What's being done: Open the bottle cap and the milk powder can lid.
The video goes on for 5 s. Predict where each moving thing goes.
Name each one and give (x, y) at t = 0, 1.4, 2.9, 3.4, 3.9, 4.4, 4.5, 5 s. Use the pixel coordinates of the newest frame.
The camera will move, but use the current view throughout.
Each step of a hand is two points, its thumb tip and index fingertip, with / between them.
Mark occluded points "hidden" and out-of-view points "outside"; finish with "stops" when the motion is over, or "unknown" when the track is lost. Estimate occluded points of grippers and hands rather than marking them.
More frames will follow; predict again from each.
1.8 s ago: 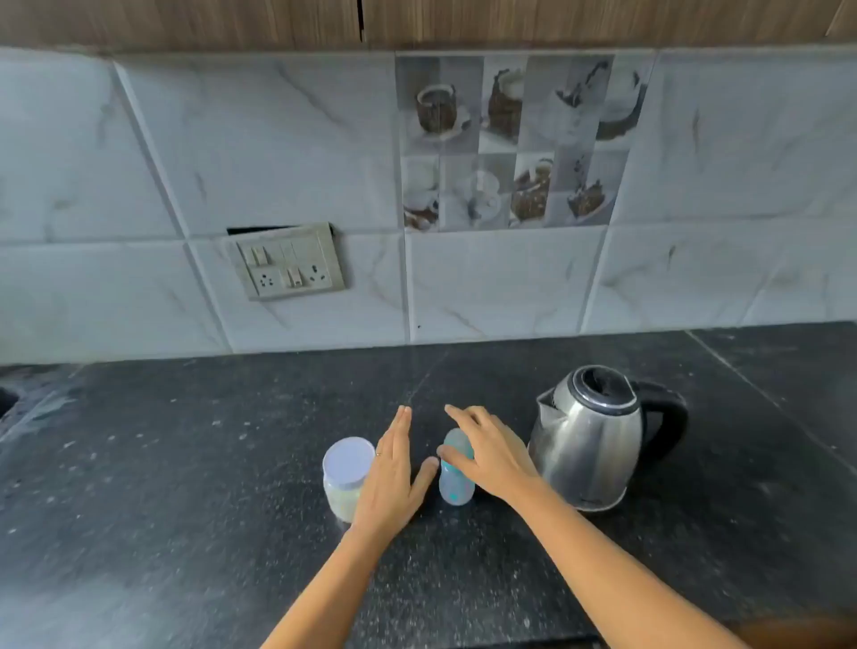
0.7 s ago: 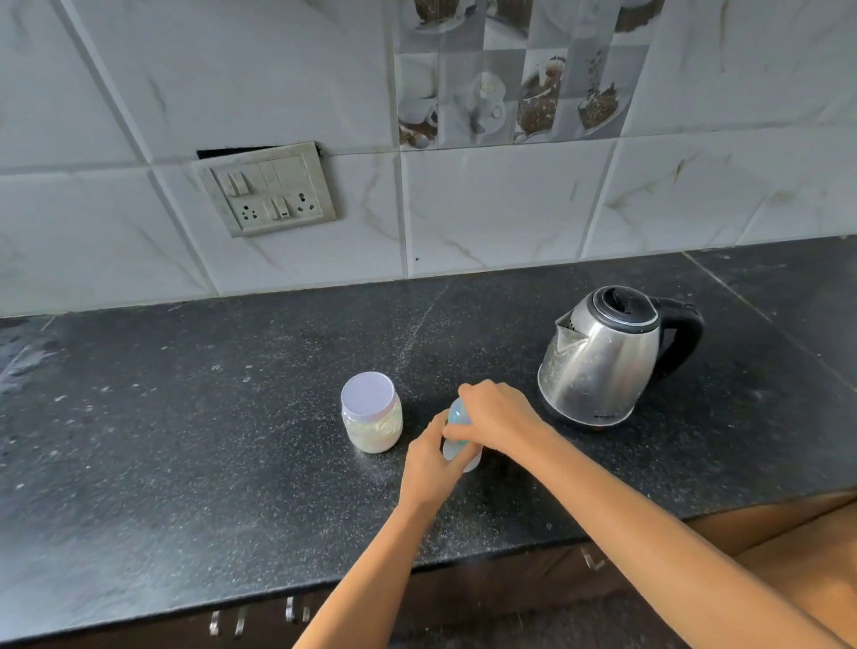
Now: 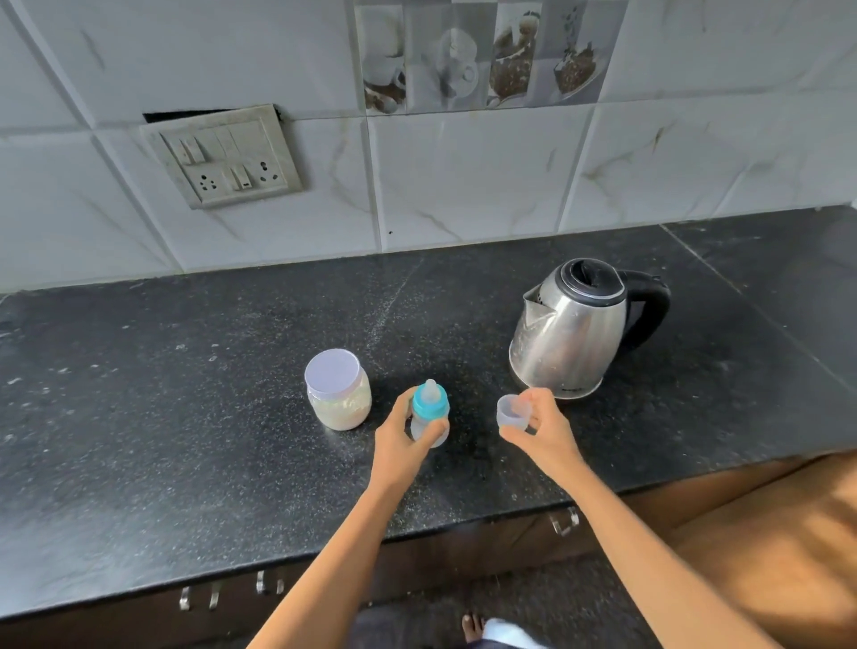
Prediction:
teal bottle ring with nipple: (430, 400) (431, 399) (511, 412) stops
glass milk powder jar: (340, 397) (340, 397) (340, 397) (340, 397) (316, 456) (317, 459) (318, 456) (326, 445)
lavender jar lid: (332, 371) (332, 371) (332, 371) (327, 372) (312, 425) (306, 424) (310, 408) (318, 420)
left hand: (442, 420)/(426, 386) (447, 430)/(430, 393) (431, 437)/(399, 399) (341, 423)/(282, 400) (359, 460)/(309, 407) (350, 456)/(332, 412) (346, 448)/(333, 414) (350, 462)/(319, 408)
right hand: (499, 430)/(515, 401) (445, 409)/(431, 385) (507, 430)/(490, 384) (325, 403)/(320, 340) (292, 455)/(307, 384) (317, 472)/(308, 457) (306, 474)/(294, 470) (343, 428)/(287, 421)

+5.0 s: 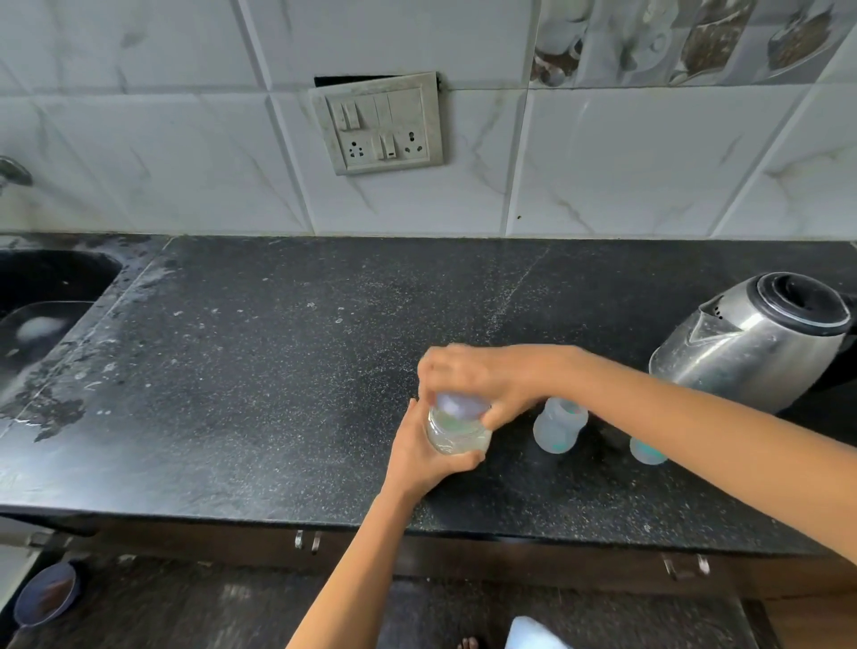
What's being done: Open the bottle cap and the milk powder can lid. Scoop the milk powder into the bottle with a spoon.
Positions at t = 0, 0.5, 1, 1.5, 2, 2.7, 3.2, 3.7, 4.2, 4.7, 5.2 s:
lavender jar lid: (461, 404) (502, 374) (509, 377) stops
light green measuring scoop: hidden (454, 420) (454, 420) (454, 420) (447, 417) (447, 421) (452, 411) (484, 410) (588, 365) (609, 397) (603, 406)
left hand: (483, 453)/(458, 392) (486, 437)/(446, 380) (482, 437)/(447, 381) (483, 439)/(444, 380) (484, 438)/(443, 381) (483, 441)/(448, 385) (484, 442)/(449, 386) (486, 446)/(451, 388) (562, 428)/(502, 346) (590, 446)/(559, 392) (584, 447)/(565, 406)
right hand: (485, 418)/(433, 400) (516, 403)/(507, 361) (462, 409)/(465, 390) (474, 426)/(472, 398) (468, 402)/(463, 382) (443, 402)/(442, 408) (455, 388)/(456, 385) (504, 389)/(504, 392) (624, 350)/(621, 349) (636, 383)/(635, 383) (624, 384)/(625, 387)

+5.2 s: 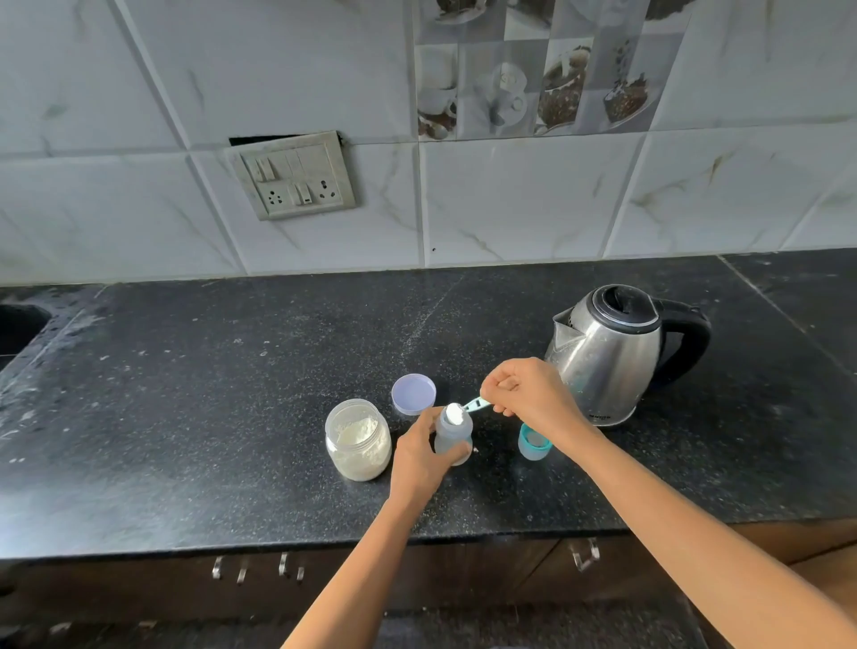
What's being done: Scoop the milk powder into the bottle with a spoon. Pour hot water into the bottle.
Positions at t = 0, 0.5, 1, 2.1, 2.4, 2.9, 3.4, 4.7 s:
baby bottle body: (453, 435) (453, 437) (453, 437) (454, 440) (454, 440) (455, 433) (458, 426) (472, 397)
light green measuring scoop: (469, 407) (461, 420) (462, 417) (364, 431) stops
steel electric kettle: (608, 353) (608, 353) (608, 353) (608, 353) (608, 353) (604, 356) (613, 374) (583, 381)
left hand: (468, 447)/(450, 412) (469, 450)/(452, 416) (469, 449)/(452, 414) (446, 480)/(421, 443) (461, 466)/(430, 422) (475, 448)/(460, 413) (480, 437)/(458, 408) (491, 413)/(470, 377)
right hand: (485, 387)/(486, 389) (468, 413)/(462, 417) (477, 413)/(468, 410) (363, 412)/(362, 410) (466, 339)/(464, 328) (677, 306)/(670, 318) (688, 344)/(699, 371) (599, 321)/(623, 332)

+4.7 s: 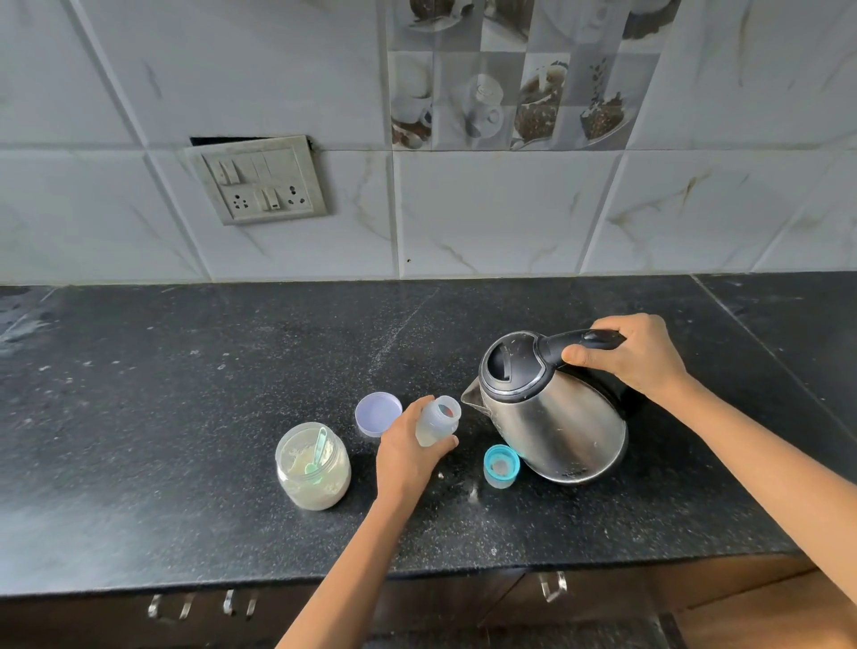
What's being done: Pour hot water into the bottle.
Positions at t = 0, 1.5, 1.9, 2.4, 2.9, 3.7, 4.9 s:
baby bottle body: (437, 422) (418, 433) (420, 433) (420, 434) (436, 428) stops
left hand: (456, 439)/(435, 400) (438, 452)/(418, 412) (439, 451)/(419, 412) (440, 452)/(420, 412) (457, 447)/(441, 409) stops
right hand: (565, 348)/(591, 359) (518, 353)/(548, 351) (519, 353)/(548, 349) (523, 349)/(551, 351) (557, 346)/(579, 350) (547, 350)/(573, 354) (556, 351)/(582, 354)

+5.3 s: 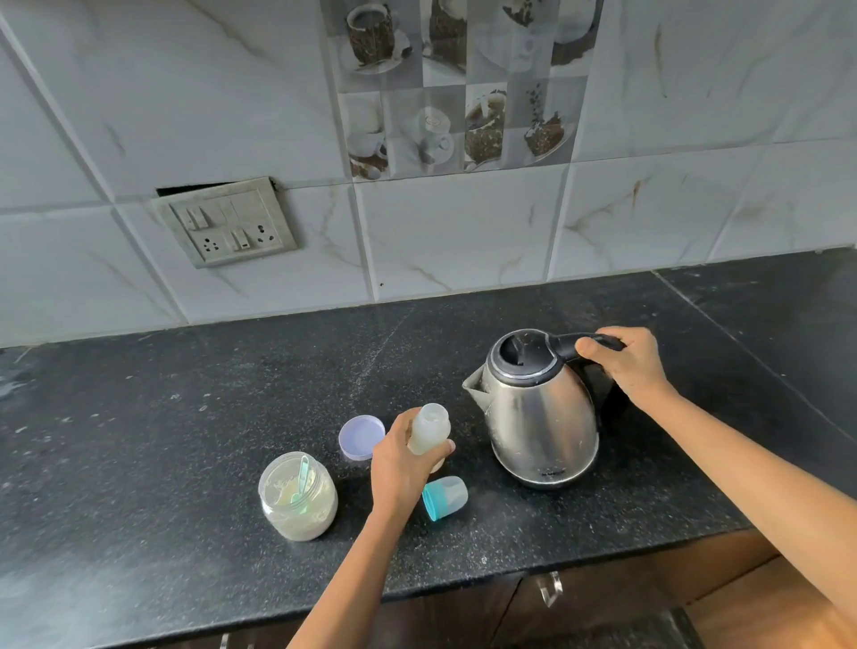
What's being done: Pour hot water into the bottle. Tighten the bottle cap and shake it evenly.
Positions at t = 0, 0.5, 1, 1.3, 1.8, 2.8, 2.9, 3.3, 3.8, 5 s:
baby bottle body: (428, 431) (394, 451) (377, 472) (378, 476) (371, 474) (371, 474) (371, 474) (370, 478) (379, 485) (376, 486)
clear bottle cap: (453, 494) (453, 494) (453, 494) (444, 497) (442, 515) (454, 491) stops
teal bottle ring with nipple: (434, 500) (434, 500) (434, 500) (423, 503) (410, 518) (366, 510) (371, 507) (362, 451) (349, 467) (354, 464)
left hand: (451, 444)/(425, 413) (418, 457)/(385, 434) (402, 476)/(375, 452) (408, 498)/(363, 458) (438, 533)/(419, 485) (378, 492)/(398, 491) (380, 487)/(403, 488) (366, 490)/(360, 477) (395, 485)/(377, 452) (392, 488)/(379, 452)
right hand: (576, 339)/(592, 361) (601, 320)/(607, 357) (462, 472)/(458, 440) (439, 518)/(425, 467) (429, 536)/(427, 489) (398, 519)/(419, 465) (382, 516)/(397, 461) (380, 460)/(383, 419) (388, 478)/(360, 451) (370, 475)/(376, 437)

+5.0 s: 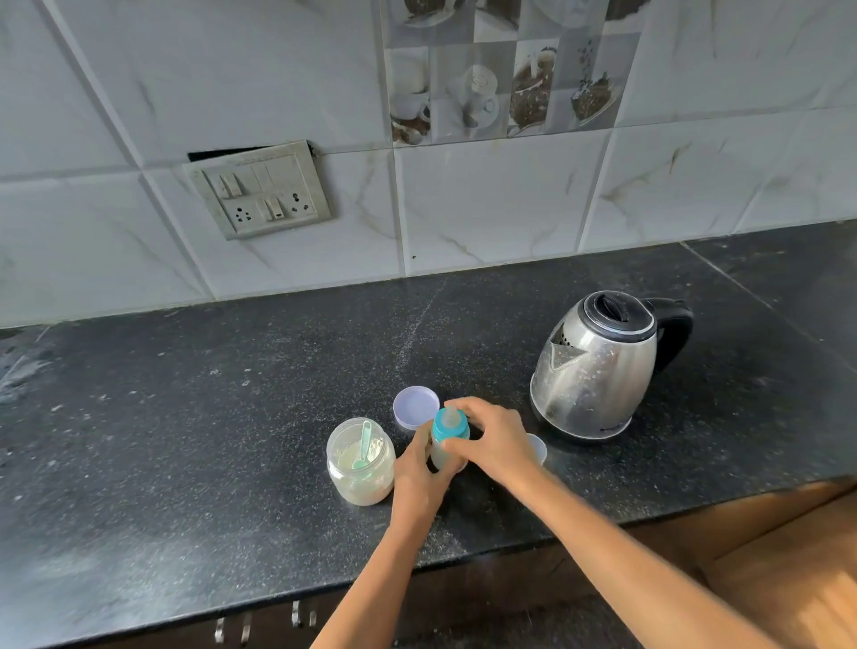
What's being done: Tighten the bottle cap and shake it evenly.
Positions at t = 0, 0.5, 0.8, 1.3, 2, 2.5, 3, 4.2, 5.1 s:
baby bottle body: (447, 452) (450, 457) (449, 457) (446, 454) (447, 458) (448, 459) (447, 458) (492, 400) (504, 372)
clear bottle cap: (534, 450) (534, 450) (534, 450) (534, 450) (521, 439) (449, 418) (447, 427) (486, 346) (472, 312)
teal bottle ring with nipple: (450, 426) (450, 429) (450, 431) (447, 430) (448, 429) (449, 433) (448, 434) (488, 358) (481, 325)
left hand: (463, 454)/(447, 419) (457, 463)/(446, 422) (459, 458)/(446, 425) (445, 451)/(447, 440) (461, 462)/(438, 427) (459, 464)/(436, 431) (463, 461)/(439, 430) (453, 467)/(446, 437) (450, 466)/(443, 443)
right hand: (443, 441)/(445, 404) (458, 446)/(431, 415) (440, 445)/(439, 411) (435, 435)/(450, 409) (511, 458)/(529, 430) (469, 414)/(431, 402) (462, 438)/(431, 421) (497, 340)/(467, 360) (484, 317)/(450, 322)

